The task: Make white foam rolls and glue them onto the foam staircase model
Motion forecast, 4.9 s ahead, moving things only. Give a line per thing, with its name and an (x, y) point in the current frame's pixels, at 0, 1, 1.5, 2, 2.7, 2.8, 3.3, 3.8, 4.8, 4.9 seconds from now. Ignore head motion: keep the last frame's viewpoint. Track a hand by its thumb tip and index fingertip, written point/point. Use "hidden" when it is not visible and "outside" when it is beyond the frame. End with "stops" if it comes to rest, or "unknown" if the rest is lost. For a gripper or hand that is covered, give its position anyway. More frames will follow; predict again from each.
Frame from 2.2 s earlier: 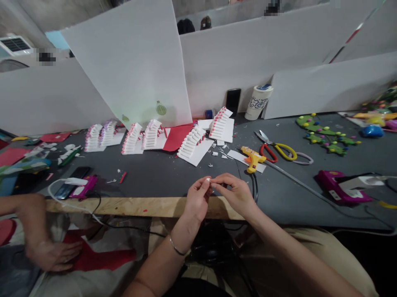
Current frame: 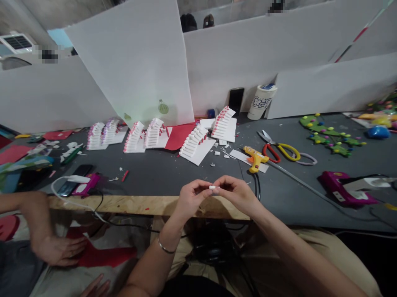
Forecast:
small white foam roll: (212, 187) (210, 171) (209, 161) (209, 156) (212, 158) (214, 157) (216, 164) (209, 168) stops
red and yellow handled scissors: (275, 146) (275, 146) (271, 142) (261, 155) (233, 188) (235, 187) (237, 190) (238, 190) (230, 192) (230, 192)
left hand: (214, 191)/(212, 188) (210, 172)/(205, 178) (210, 162)/(205, 169) (209, 158)/(205, 167) (212, 160)/(209, 169) (213, 162)/(211, 169) (216, 165)/(212, 172) (212, 169)/(207, 176) (208, 167)/(209, 170) (207, 168)/(208, 171)
right hand: (212, 191)/(214, 190) (284, 158)/(284, 161) (273, 152)/(284, 146) unknown

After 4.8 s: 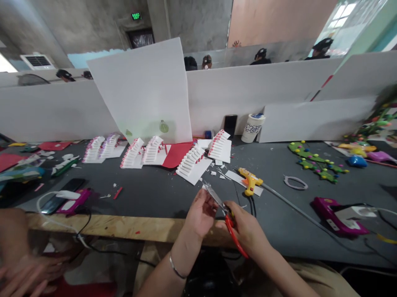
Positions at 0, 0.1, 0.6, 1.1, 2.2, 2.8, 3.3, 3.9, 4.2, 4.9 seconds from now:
small white foam roll: (205, 187) (205, 187) (204, 188) (203, 193) (193, 201) (193, 201) (192, 200) (191, 199) (190, 199) (190, 195)
red and yellow handled scissors: (227, 216) (227, 216) (229, 217) (234, 207) (229, 208) stops
yellow hot glue gun: (251, 180) (251, 180) (251, 180) (251, 180) (251, 180) (250, 180) (251, 180) (259, 175) hidden hidden
left hand: (205, 189)/(207, 191) (205, 189)/(206, 192) (205, 191)/(204, 193) (205, 196)/(202, 195) (193, 202)/(193, 205) (190, 200)/(192, 201) (192, 202)/(194, 200) (191, 202)/(193, 198) (190, 202)/(192, 198) (189, 200)/(191, 195)
right hand: (221, 219)/(221, 208) (221, 219)/(222, 208) (222, 220)/(223, 210) (235, 213)/(233, 200) (255, 191)/(262, 198) (246, 193)/(257, 195) (246, 189)/(259, 193) (258, 184)/(263, 185) unknown

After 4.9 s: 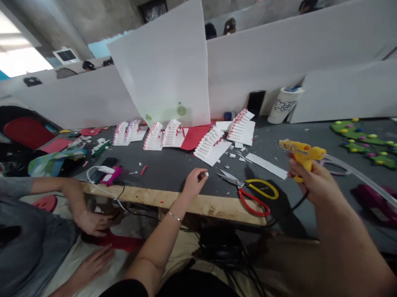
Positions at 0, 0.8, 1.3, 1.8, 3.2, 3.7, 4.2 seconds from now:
small white foam roll: (207, 174) (218, 170) (219, 172) (216, 174) hidden (159, 161) (184, 170)
yellow hot glue gun: hidden (255, 187) (251, 189) (250, 189) (289, 152) (279, 152) (279, 152)
left hand: (206, 178)/(208, 174) (219, 174)/(218, 169) (220, 176)/(219, 172) (217, 177)/(218, 174) (200, 165)/(200, 162) (160, 164)/(161, 161) (181, 173)/(183, 171)

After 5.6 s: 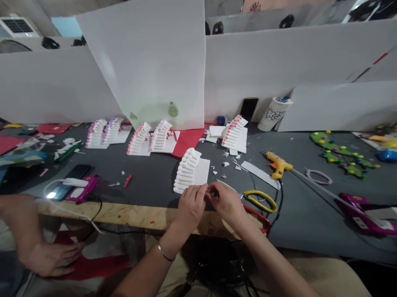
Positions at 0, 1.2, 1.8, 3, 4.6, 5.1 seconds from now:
white foam staircase model: (191, 172) (191, 172) (191, 172) (191, 172) (185, 173) (176, 176)
left hand: (201, 196)/(207, 186) (207, 206)/(210, 200) (207, 206)/(209, 200) (206, 206)/(209, 201) (194, 207)/(194, 196) (181, 202)/(183, 191)
right hand: (208, 194)/(208, 193) (204, 165)/(202, 159) (204, 164)/(201, 157) (204, 164)/(203, 162) unknown

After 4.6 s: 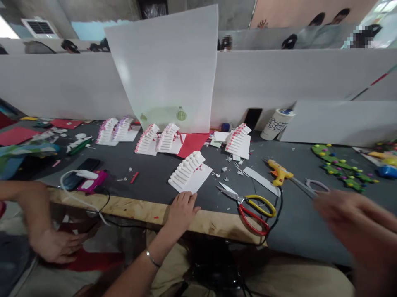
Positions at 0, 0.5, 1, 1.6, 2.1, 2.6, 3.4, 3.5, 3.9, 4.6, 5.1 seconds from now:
white foam staircase model: (190, 173) (182, 174) (183, 177) (183, 169) (166, 175) (151, 165) (163, 151) (163, 152) (164, 155) (175, 155) (186, 175)
pink marker pen: hidden hidden hidden hidden hidden hidden hidden hidden hidden (225, 148) (213, 195)
left hand: (196, 207)/(196, 196) (184, 199)/(186, 189) (204, 221)/(206, 224) (171, 184)/(173, 183) (167, 196)/(168, 189) (162, 190)/(157, 179) (170, 167)/(164, 160) (170, 167)/(164, 161) (171, 167)/(166, 164) (179, 168)/(176, 167) (191, 196)/(196, 204)

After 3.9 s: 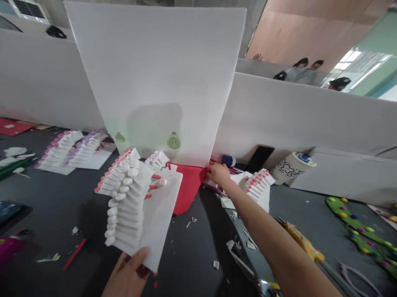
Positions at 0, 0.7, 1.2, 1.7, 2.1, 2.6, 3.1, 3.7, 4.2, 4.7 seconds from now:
white foam staircase model: (141, 211) (159, 211) (173, 252) (173, 252) (173, 252) (173, 252) (173, 252) (173, 252) (183, 260) (187, 261)
pink marker pen: hidden (239, 213) outside outside outside hidden outside outside (218, 249) (223, 255)
left hand: (149, 249)/(142, 230) (163, 250)/(158, 241) outside outside outside unknown
right hand: (208, 173)/(210, 173) (268, 235)/(267, 235) outside outside outside unknown

